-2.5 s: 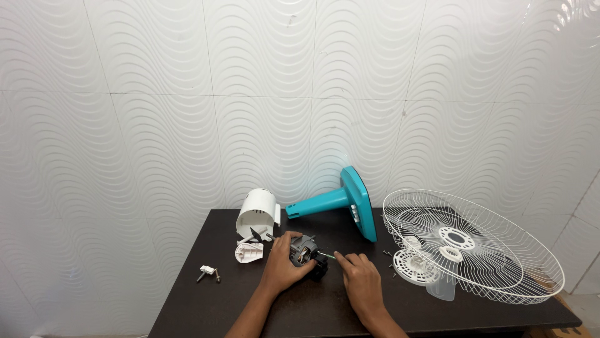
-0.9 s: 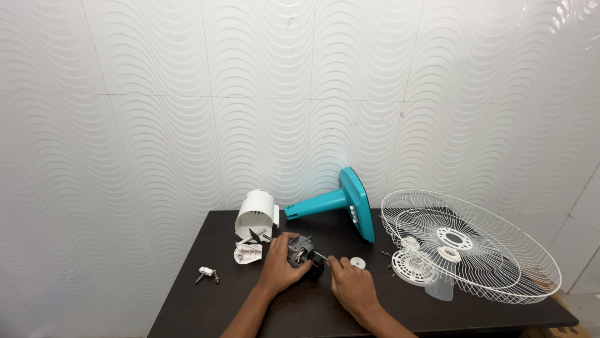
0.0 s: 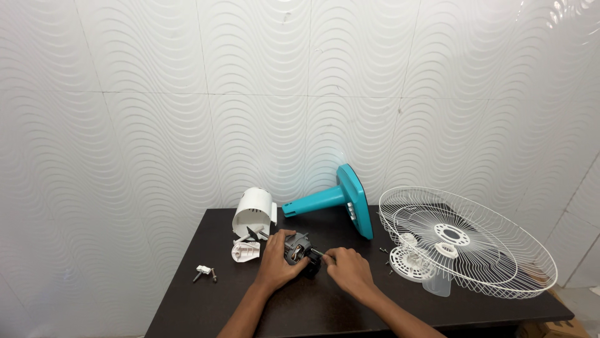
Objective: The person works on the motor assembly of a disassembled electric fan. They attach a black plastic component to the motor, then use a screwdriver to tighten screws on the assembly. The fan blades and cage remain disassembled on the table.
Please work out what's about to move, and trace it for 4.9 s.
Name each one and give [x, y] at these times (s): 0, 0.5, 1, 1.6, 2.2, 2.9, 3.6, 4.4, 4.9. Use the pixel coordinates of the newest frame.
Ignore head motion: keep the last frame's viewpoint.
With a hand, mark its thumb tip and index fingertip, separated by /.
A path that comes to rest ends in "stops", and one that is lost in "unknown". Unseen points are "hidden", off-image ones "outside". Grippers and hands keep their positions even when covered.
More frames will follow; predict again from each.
gray metal fan motor: [296, 247] [297, 246] [297, 240] [294, 239] [292, 237] [291, 235] [298, 243] stops
black plastic motor component: [312, 266] [313, 264] [309, 254] [306, 251] [301, 249] [297, 247] [308, 265] stops
green-handled screwdriver: [324, 255] [324, 255] [374, 272] [381, 289] stops
small metal screw: [390, 272] [390, 272] hidden hidden hidden [327, 257] [306, 249] [305, 249] [310, 250]
left hand: [307, 260]/[293, 234] [307, 260]/[294, 233] [305, 252]/[289, 225] [300, 251]/[289, 224] [294, 246]/[288, 225] [290, 241]/[285, 223] [307, 258]/[297, 234] stops
right hand: [326, 257]/[326, 260] [326, 258]/[328, 260] [373, 275]/[381, 271] [393, 270]/[392, 264] [388, 271]/[388, 269] [328, 256]/[330, 250] [309, 250]/[310, 244] [308, 251]/[310, 247] [313, 254]/[312, 250]

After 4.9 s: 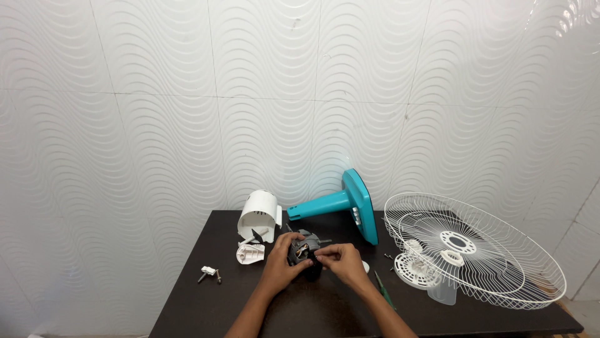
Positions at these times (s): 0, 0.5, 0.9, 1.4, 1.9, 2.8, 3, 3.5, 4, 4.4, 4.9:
green-handled screwdriver: [385, 294] [385, 294] [385, 294] [385, 294] [385, 294] [353, 257] [337, 247] [335, 253] stops
left hand: [311, 262]/[302, 238] [311, 263]/[301, 238] [311, 263]/[301, 238] [311, 263]/[300, 238] [311, 261]/[302, 236] [315, 261]/[302, 229] [313, 260]/[293, 227] stops
right hand: [317, 257]/[316, 253] [317, 257]/[314, 252] [315, 256]/[315, 252] [313, 256]/[314, 254] [337, 256]/[344, 260] [356, 263]/[353, 254] [341, 252]/[340, 244] [337, 259]/[336, 250] [337, 259]/[336, 250] [338, 259]/[336, 250] [342, 259]/[340, 246]

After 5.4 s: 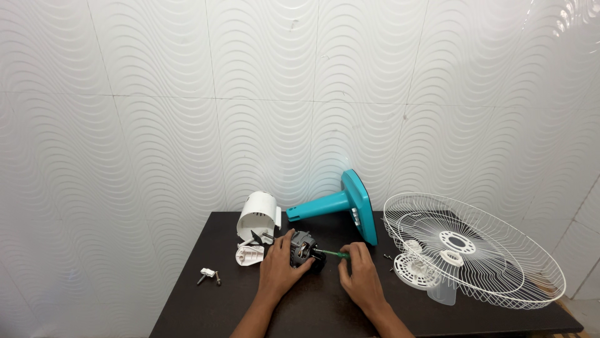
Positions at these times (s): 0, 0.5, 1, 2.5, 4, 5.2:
right hand: [343, 261]/[342, 251] [340, 255]/[341, 253] [341, 262]/[344, 255] [341, 257]/[343, 255] [339, 259]/[344, 263] [339, 263]/[343, 266]

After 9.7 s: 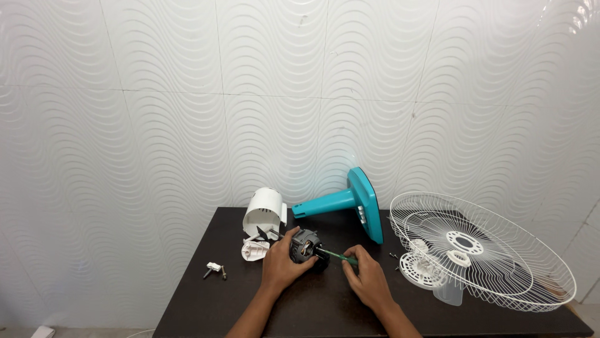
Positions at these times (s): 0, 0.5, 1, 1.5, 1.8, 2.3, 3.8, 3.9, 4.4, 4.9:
gray metal fan motor: [304, 245] [305, 242] [305, 240] [305, 236] [303, 233] [304, 232] [299, 228] [299, 228] [304, 228] [305, 228]
black plastic motor component: [321, 259] [322, 256] [320, 254] [318, 250] [317, 247] [318, 245] stops
green-handled screwdriver: [341, 256] [341, 255] [340, 251] [338, 247] [337, 242] stops
left hand: [315, 260]/[298, 228] [316, 258]/[299, 225] [315, 254]/[298, 221] [315, 250]/[297, 218] [314, 247]/[296, 215] [314, 247]/[296, 213] [310, 243]/[290, 208] [309, 244]/[290, 209] [314, 243]/[295, 210] [314, 244]/[295, 211]
right hand: [344, 261]/[348, 257] [343, 255]/[345, 260] [340, 254]/[347, 252] [341, 251]/[347, 246] [341, 248]/[344, 242] [341, 245]/[344, 245] [335, 243]/[339, 241] [334, 244]/[339, 242] [337, 245]/[342, 243] [338, 247]/[340, 238]

